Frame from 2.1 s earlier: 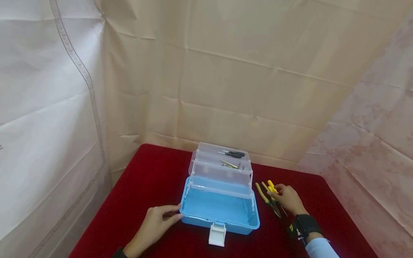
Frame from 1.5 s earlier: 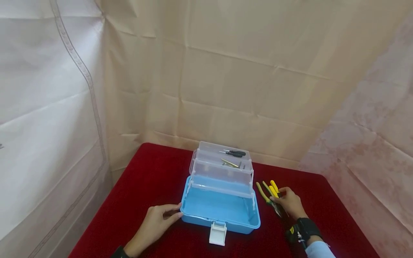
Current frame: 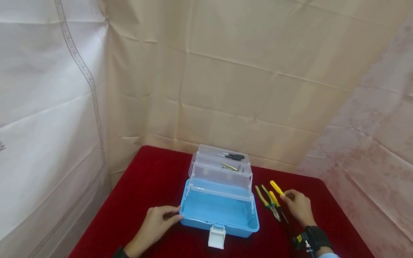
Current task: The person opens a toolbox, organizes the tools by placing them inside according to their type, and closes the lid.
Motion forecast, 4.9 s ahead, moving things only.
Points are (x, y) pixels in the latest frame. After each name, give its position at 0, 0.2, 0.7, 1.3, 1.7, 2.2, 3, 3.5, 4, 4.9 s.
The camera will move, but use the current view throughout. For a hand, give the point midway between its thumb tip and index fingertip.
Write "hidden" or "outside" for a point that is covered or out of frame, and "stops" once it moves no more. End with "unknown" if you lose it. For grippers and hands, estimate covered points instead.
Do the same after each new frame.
yellow screwdriver with thick black collar: (283, 194) (282, 192) (281, 191) (280, 189) (279, 188) (277, 186) (274, 186) (270, 185) (269, 185) (263, 185)
right hand: (283, 197) (282, 194) (282, 192) (280, 190) (279, 188) (277, 187) (274, 186) (271, 186) (270, 185) (264, 186)

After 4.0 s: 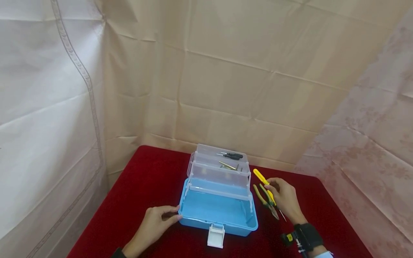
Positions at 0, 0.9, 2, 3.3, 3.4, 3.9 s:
yellow screwdriver with thick black collar: (267, 184) (262, 184) (255, 184) (247, 183) (246, 183) (241, 182)
right hand: (268, 184) (262, 185) (254, 184) (247, 182) (246, 182) (241, 182)

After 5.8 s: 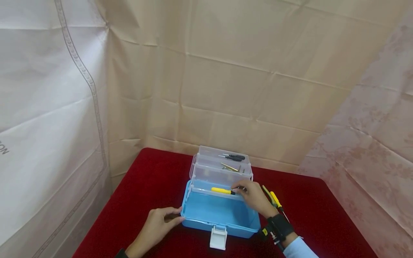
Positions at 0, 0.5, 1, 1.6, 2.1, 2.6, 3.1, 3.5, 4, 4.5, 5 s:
yellow screwdriver with tapered black neck: (279, 206) (279, 206) (279, 206) (280, 205) (283, 202) (278, 195) (275, 193) (274, 192) (272, 190) (271, 190) (268, 188)
right hand: (235, 189) (278, 205) (280, 209) (281, 211) (283, 206) (278, 198) (275, 195) (273, 194) (272, 193) (271, 192) (269, 190)

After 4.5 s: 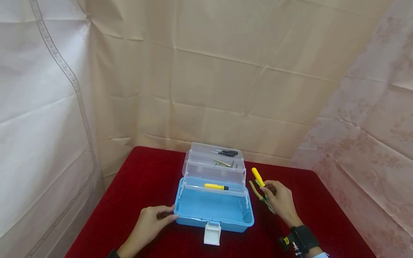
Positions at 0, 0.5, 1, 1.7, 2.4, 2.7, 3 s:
yellow screwdriver with tapered black neck: (263, 186) (261, 184) (259, 184) (253, 181) (244, 181) (240, 181) (237, 180)
right hand: (264, 186) (262, 185) (259, 184) (253, 183) (244, 182) (240, 182) (237, 182)

